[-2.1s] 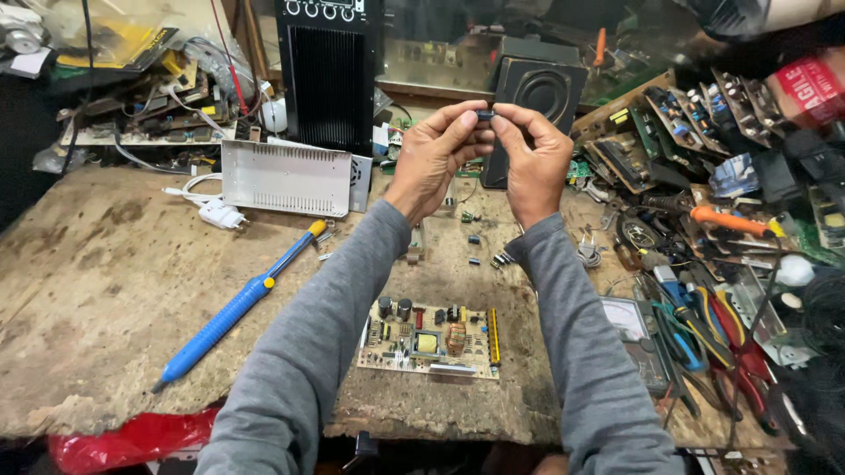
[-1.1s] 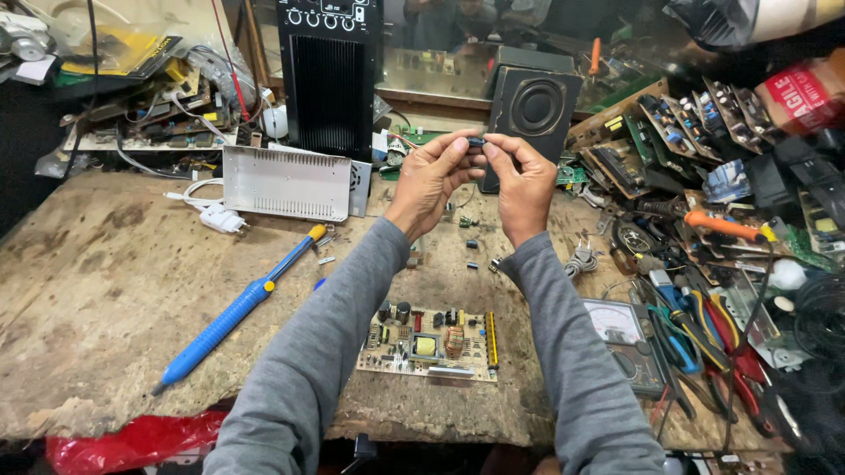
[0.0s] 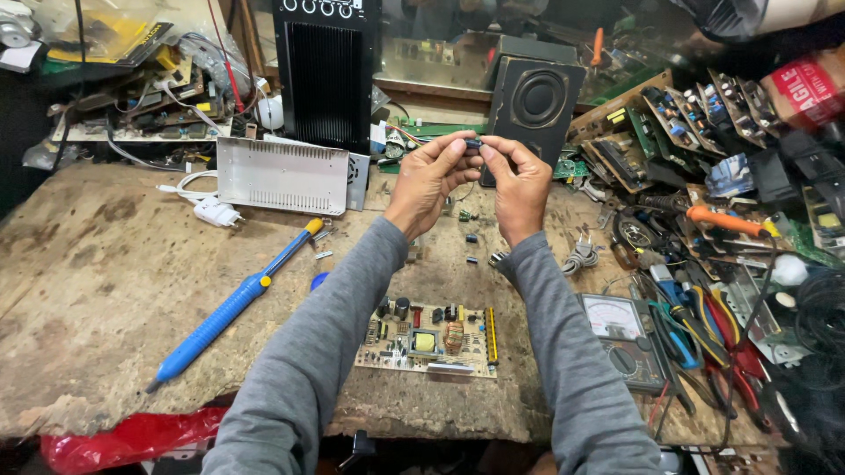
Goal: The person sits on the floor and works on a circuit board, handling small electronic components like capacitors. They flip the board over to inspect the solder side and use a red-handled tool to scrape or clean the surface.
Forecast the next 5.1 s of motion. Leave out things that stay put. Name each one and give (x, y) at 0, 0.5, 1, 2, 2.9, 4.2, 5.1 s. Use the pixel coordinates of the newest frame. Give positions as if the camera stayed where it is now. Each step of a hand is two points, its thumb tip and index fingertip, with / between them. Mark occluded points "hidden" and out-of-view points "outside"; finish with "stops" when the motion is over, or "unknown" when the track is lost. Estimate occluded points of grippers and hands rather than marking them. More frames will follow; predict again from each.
small dark capacitor: (473, 144) (473, 147) (473, 149) (471, 155) (470, 157) (449, 258) (451, 273)
left hand: (461, 143)/(472, 132) (462, 145)/(472, 136) (462, 147)/(472, 137) (461, 155)/(469, 144) (461, 157)/(470, 148) (446, 262)/(451, 253) (402, 336)/(404, 296)
right hand: (484, 145)/(484, 135) (484, 149)/(484, 138) (484, 150)/(484, 140) (482, 157)/(482, 147) (481, 161)/(481, 149) (455, 260)/(449, 250) (560, 266)/(555, 255)

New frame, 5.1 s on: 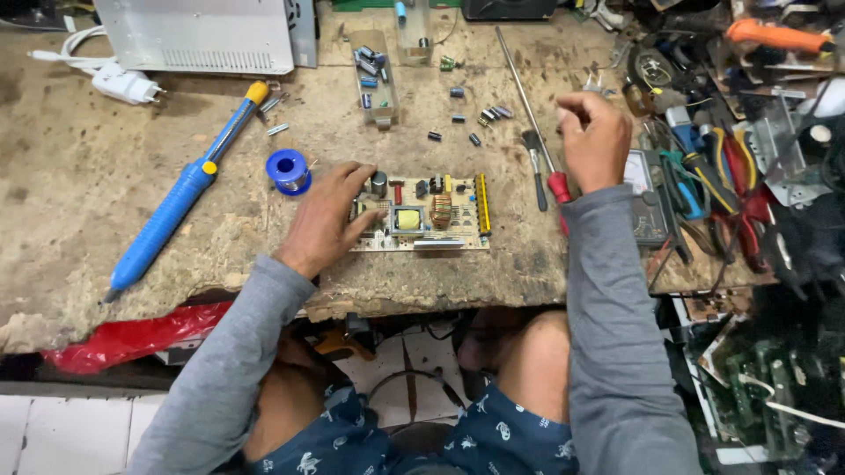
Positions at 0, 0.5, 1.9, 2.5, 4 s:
small black capacitor with silver stripe: hidden hidden (488, 113) (499, 114) (457, 192)
left hand: (382, 213)/(378, 168) (377, 208)/(373, 171) (376, 206)/(371, 168) (377, 205)/(368, 166) (447, 205)/(456, 193)
right hand: (564, 113)/(559, 99) (509, 108)/(500, 101) (501, 116)/(484, 105) (504, 124)/(506, 108) (466, 192)/(467, 180)

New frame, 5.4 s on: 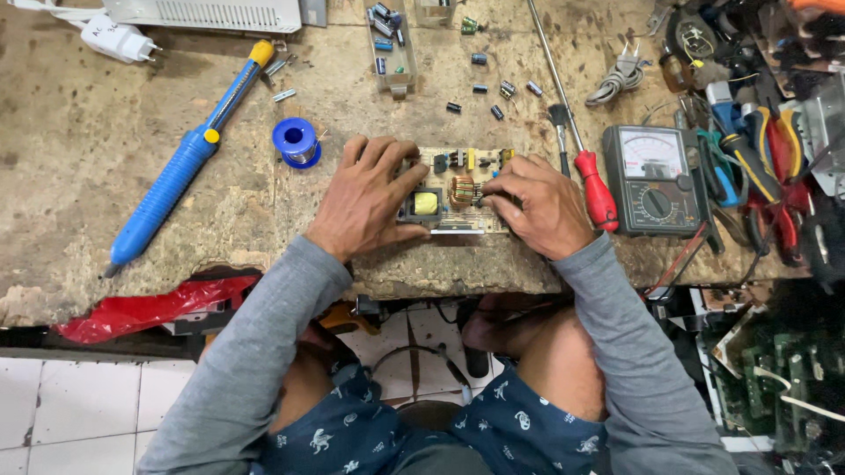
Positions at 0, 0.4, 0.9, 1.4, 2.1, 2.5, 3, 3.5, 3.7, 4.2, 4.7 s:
left hand: (425, 236)/(423, 174) (423, 239)/(422, 174) (423, 240)/(422, 177) (422, 239)/(423, 176) (423, 240)/(422, 175) (424, 238)/(421, 175) (425, 238)/(419, 176) (428, 237)/(419, 175) (427, 238)/(421, 174) (442, 245)/(449, 170) (471, 257)/(483, 199)
right hand: (488, 195)/(485, 191) (485, 195)/(485, 190) (485, 192)/(487, 192) (487, 196)/(489, 195) (487, 190)/(482, 192) (486, 191)/(481, 192) (482, 195)/(481, 196) (486, 197)/(481, 206) (489, 195)/(473, 200) (506, 190)/(507, 173) (504, 195)/(509, 169)

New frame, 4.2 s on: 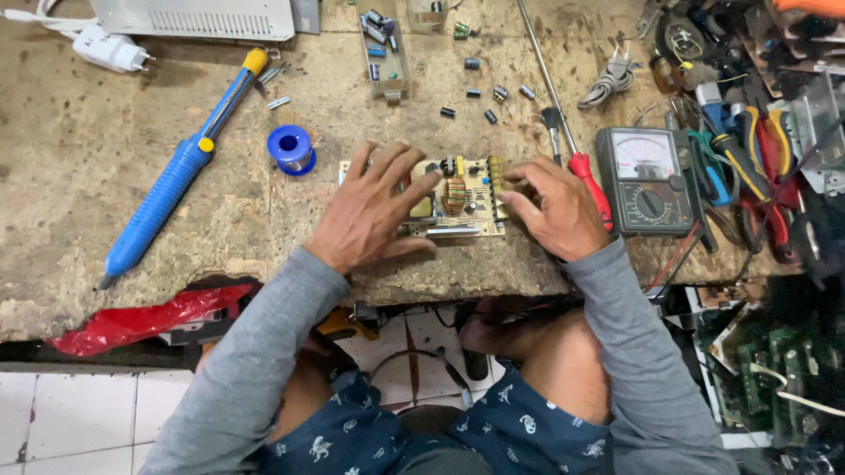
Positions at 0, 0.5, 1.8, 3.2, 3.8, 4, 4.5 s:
left hand: (439, 249)/(444, 174) (468, 260)/(478, 202) (471, 211)/(472, 184) (441, 195)/(442, 177) (441, 218)/(436, 188) (440, 219)/(438, 190) (441, 220)/(441, 198)
right hand: (501, 193)/(501, 176) (499, 197)/(503, 172) (476, 199)/(474, 178) (489, 194)/(485, 183) (474, 197)/(471, 192) stops

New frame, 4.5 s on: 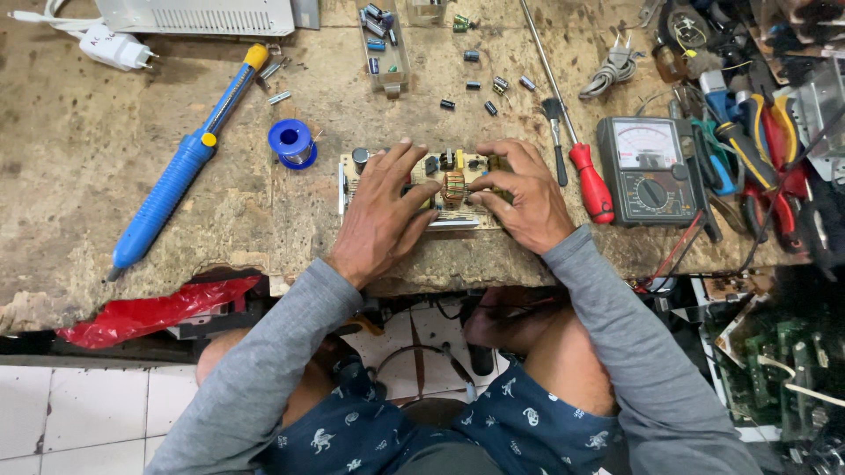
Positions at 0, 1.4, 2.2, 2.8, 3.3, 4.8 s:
power supply circuit board: (421, 193) (421, 194) (424, 191) (425, 190) (424, 193) (422, 240)
left hand: (440, 211)/(440, 190) (440, 214)/(444, 195) (452, 239)/(468, 188) (451, 231)/(470, 184) (438, 220)/(474, 188) (451, 218)/(461, 191)
right hand: (469, 190)/(468, 188) (469, 196)/(469, 189) (488, 237)/(490, 158) (493, 241)/(490, 152) (504, 216)/(492, 163) (490, 182)/(483, 158)

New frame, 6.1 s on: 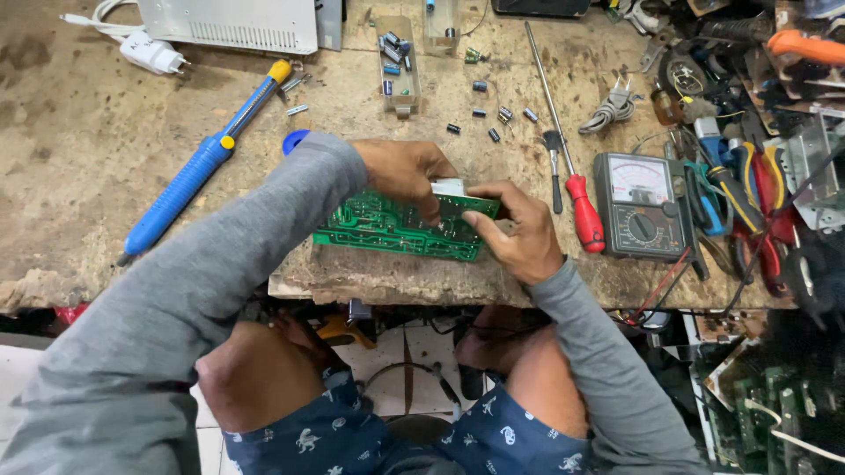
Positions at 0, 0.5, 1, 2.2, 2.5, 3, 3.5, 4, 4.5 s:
power supply circuit board: (407, 224) (407, 236) (408, 239) (402, 256) (401, 253) (397, 271) (398, 271) (399, 284) (400, 283)
left hand: (435, 223)/(443, 213) (435, 241)/(442, 224) (433, 247)/(442, 228) (440, 252)/(449, 237) (436, 241)/(447, 228) (430, 266)/(443, 249) (428, 254)/(445, 238) (434, 278)/(446, 263) (441, 265)/(446, 254)
right hand: (469, 214)/(470, 187) (460, 234)/(463, 212) (455, 239)/(455, 214) (464, 236)/(463, 205) (470, 235)/(467, 200) (466, 239)/(462, 200) (444, 234)/(446, 229) (443, 255)/(453, 255) (448, 248)/(456, 251)

